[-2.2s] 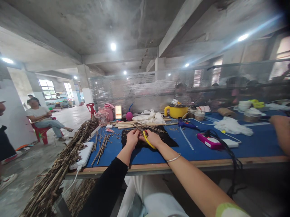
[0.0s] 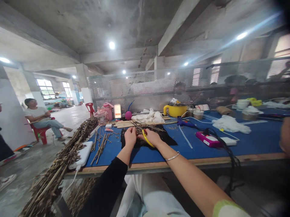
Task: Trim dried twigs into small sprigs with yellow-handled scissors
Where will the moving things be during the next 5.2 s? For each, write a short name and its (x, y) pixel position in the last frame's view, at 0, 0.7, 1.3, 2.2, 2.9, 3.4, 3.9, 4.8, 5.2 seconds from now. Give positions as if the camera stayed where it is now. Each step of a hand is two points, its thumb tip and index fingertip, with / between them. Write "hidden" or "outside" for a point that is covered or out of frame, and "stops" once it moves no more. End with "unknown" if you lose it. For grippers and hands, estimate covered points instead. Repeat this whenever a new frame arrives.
yellow-handled scissors: (144, 134) (144, 134) (154, 123) (155, 125) (160, 120) (156, 125) (161, 119) (158, 125) (163, 124)
thin dried twig: hidden hidden hidden hidden hidden (143, 127) (147, 127) (144, 136) (147, 142)
left hand: (135, 128)/(137, 131) (136, 129)/(138, 132) (129, 130)/(128, 128) unknown
right hand: (139, 136)/(145, 134) (139, 137)/(145, 136) (156, 125)/(157, 124) (157, 127)/(156, 126) (158, 124)/(158, 121) (157, 127)/(156, 125) (160, 121)/(161, 117) (158, 128)/(160, 127) (160, 125)/(162, 123)

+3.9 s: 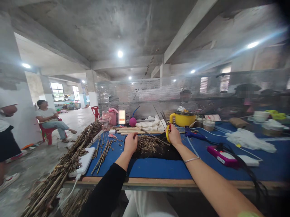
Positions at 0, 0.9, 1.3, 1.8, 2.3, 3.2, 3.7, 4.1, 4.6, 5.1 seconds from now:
yellow-handled scissors: (167, 128) (163, 134) (169, 133) (164, 134) (154, 135) (155, 138) (160, 133) stops
thin dried twig: (152, 136) (148, 145) (151, 153) (149, 151) (151, 155) (142, 142) (144, 136) (151, 141) (149, 137) (147, 137)
left hand: (137, 135)/(138, 133) (140, 133)/(140, 134) (147, 139)/(146, 137) (148, 138)/(147, 139) (149, 138)/(148, 140) (140, 133)/(140, 137) (146, 137)/(146, 139) (151, 143)/(150, 143) (147, 138)/(145, 140) (149, 141)/(148, 140)
right hand: (166, 130)/(166, 126) (163, 138)/(165, 137) (165, 135)/(168, 133) (160, 136)/(164, 136) (149, 134)/(152, 140) (151, 141)/(151, 137) (159, 135)/(160, 126) (152, 137)/(154, 137) stops

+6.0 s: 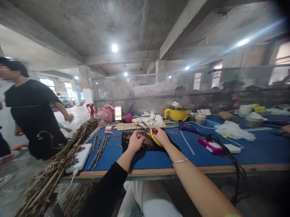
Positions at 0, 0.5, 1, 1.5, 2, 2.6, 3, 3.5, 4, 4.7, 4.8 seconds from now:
yellow-handled scissors: (152, 133) (147, 135) stops
left hand: (146, 137)/(142, 133) (145, 142)/(145, 136) stops
right hand: (149, 134)/(153, 133) (142, 139)/(146, 135) (143, 138)/(148, 136) (143, 138)/(148, 137) (142, 140)/(148, 134) stops

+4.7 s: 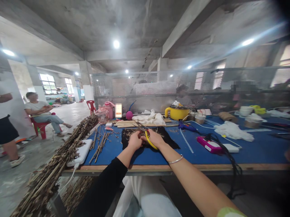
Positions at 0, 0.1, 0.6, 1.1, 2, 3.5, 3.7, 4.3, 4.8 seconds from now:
left hand: (143, 141)/(145, 133) (143, 140)/(145, 133) (142, 139)/(144, 132) (142, 140)/(144, 133) (142, 135)/(143, 132) stops

